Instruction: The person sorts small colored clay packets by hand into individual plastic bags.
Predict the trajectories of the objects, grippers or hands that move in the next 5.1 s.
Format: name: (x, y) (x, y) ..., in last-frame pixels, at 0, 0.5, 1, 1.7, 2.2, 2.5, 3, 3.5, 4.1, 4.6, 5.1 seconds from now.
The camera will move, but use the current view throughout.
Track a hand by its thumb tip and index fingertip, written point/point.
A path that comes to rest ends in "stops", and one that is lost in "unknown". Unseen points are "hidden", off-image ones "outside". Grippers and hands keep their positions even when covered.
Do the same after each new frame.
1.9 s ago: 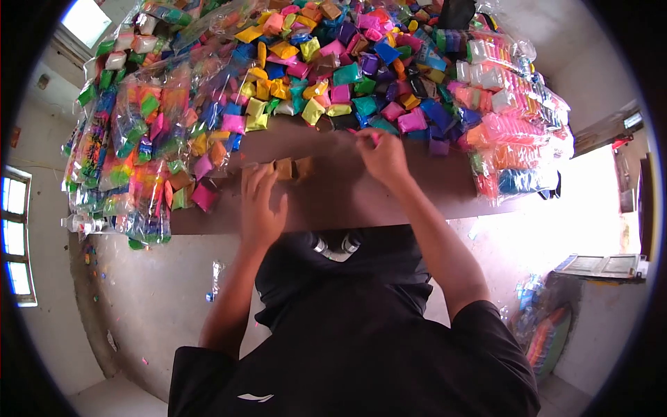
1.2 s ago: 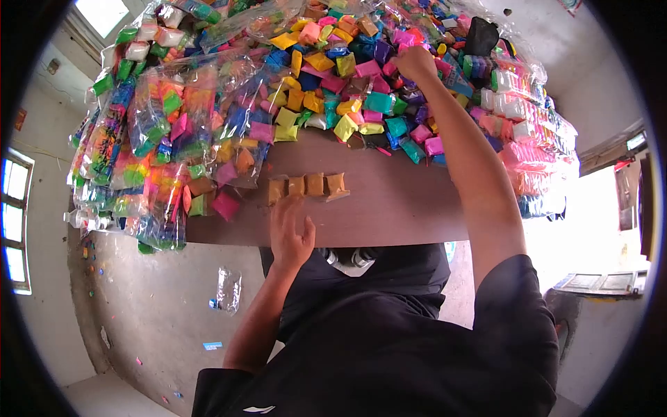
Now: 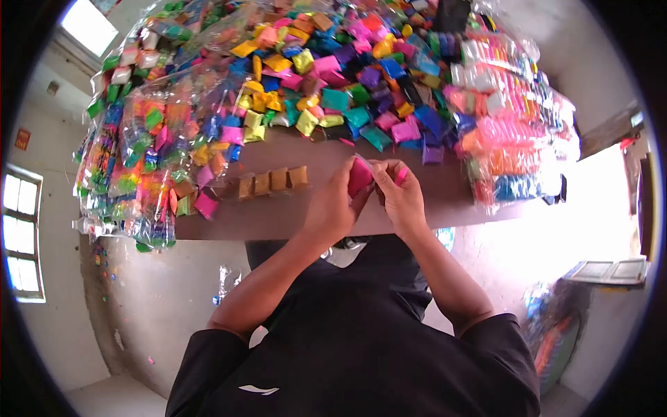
brown clay packet: (377, 179) (411, 188) (401, 187) (303, 223) (299, 241) (297, 242) (303, 237) (303, 249) (312, 257) stops
pink clay packet: (360, 175) (376, 169) (352, 162) (319, 154) (319, 154) (319, 152) (345, 65) hidden hidden hidden hidden
small pink plastic clay tool: (401, 175) (439, 181) (434, 193) (364, 203) (361, 168) (341, 143) (367, 76) (337, 230) (321, 243) (316, 248) (315, 250)
left hand: (366, 188)/(354, 158) (382, 168)/(389, 165) (400, 190)/(396, 182) (311, 226)/(311, 213) (293, 232)/(308, 227) (289, 230)/(305, 231) (294, 223)/(309, 225) (291, 230)/(310, 238) (302, 232)/(314, 250) stops
right hand: (374, 169)/(372, 169) (419, 175)/(409, 167) (411, 187)/(409, 178) (335, 206)/(336, 200) (336, 176)/(345, 166) (324, 154)/(338, 148) (342, 89)/(355, 84) (341, 232)/(337, 238) (327, 251)/(331, 248) (326, 258)/(328, 254) (330, 249)/(332, 249)

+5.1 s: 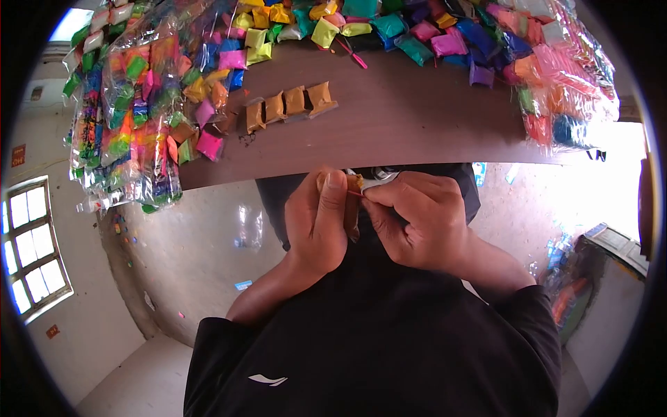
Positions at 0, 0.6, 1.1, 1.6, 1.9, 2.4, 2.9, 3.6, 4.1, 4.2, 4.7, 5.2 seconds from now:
brown clay packet: (352, 204) (347, 202) (347, 201) (353, 196) (350, 195) (352, 196) (353, 191) (355, 193) (353, 186) (351, 187) stops
small pink plastic clay tool: (355, 193) (383, 167) (438, 143) (360, 207) (354, 205) (355, 201) (376, 168) (373, 181) (368, 193) (374, 184) (375, 176) (364, 193)
left hand: (333, 172)/(354, 192) (322, 164)/(343, 186) (325, 165)/(349, 185) (326, 166)/(347, 193) (318, 168)/(347, 195) (325, 172)/(355, 191) (380, 201)/(368, 185) (370, 204)/(368, 189) (370, 198)/(364, 178) (370, 197)/(363, 176) (364, 201)/(359, 184) (367, 200)/(362, 187)
right hand: (377, 191)/(381, 192) (360, 181)/(363, 184) (401, 146)/(404, 146) (372, 206)/(380, 198) (372, 207)/(382, 201) (375, 199)/(384, 193) (387, 178)/(392, 174) (393, 184)/(397, 186) (391, 187)/(398, 190) (389, 197)/(395, 200) (390, 197)/(392, 198) (387, 193)/(391, 192)

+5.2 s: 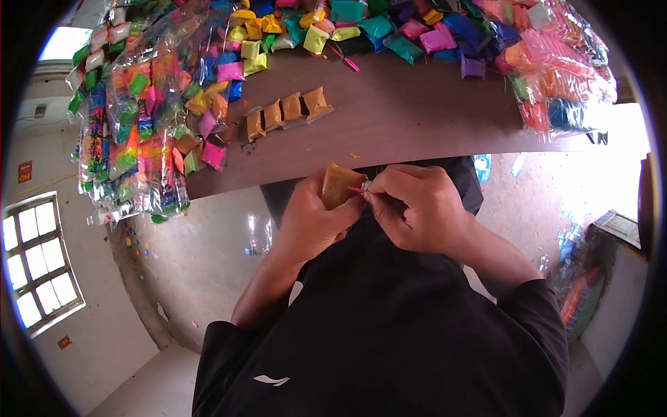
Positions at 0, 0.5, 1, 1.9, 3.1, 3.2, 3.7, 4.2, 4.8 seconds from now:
brown clay packet: (341, 186) (343, 185) (354, 199) (339, 195) (339, 180) (335, 177) (329, 174) (326, 175) (319, 188)
small pink plastic clay tool: (356, 190) (372, 153) (388, 153) (345, 204) (375, 146) (366, 146) (353, 181) (354, 174) (355, 183)
left hand: (361, 197)/(356, 185) (363, 199)/(357, 189) (334, 169)/(357, 191) (325, 163)/(352, 198) (325, 177)/(351, 168) (329, 172)/(344, 166) (326, 171)/(337, 167) (324, 175)/(329, 172) (312, 179)/(318, 188)
right hand: (379, 189)/(382, 187) (387, 164)/(394, 163) (368, 165)/(373, 167) (361, 206)/(367, 198) (362, 161)/(362, 166) (367, 160)/(370, 161) (379, 174)/(383, 168) (366, 182)/(374, 178) (370, 191)/(376, 192)

